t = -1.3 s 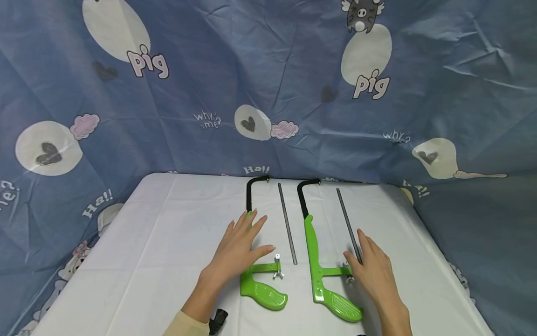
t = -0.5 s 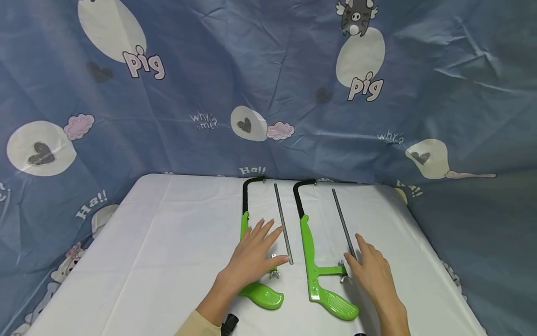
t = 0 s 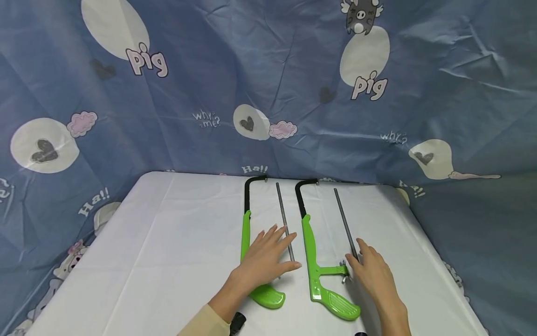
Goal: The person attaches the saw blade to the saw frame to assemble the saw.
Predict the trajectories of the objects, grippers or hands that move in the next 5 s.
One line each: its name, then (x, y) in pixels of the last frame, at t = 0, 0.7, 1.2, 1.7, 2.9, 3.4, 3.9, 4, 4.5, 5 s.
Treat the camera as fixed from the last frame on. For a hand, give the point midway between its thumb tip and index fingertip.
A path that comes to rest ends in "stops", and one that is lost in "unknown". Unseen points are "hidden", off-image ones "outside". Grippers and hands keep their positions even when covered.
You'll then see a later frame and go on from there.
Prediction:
left hand: (292, 248) (304, 258) (312, 263) (315, 266) (315, 278) stops
right hand: (348, 247) (348, 249) (348, 251) (350, 255) (353, 263) (354, 264) (354, 262) (355, 263) stops

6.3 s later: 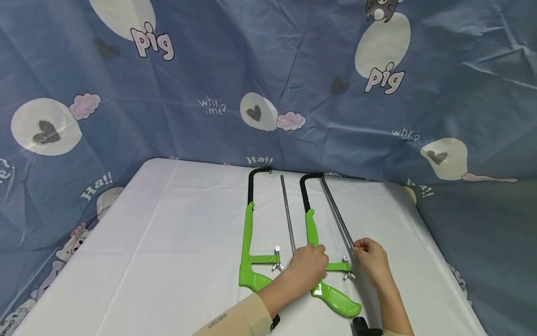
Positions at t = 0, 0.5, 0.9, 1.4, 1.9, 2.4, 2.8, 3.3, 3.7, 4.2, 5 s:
right hand: (349, 248) (347, 246) (345, 247) (343, 249) (339, 251) (339, 252) (340, 254) (346, 266) (346, 275) stops

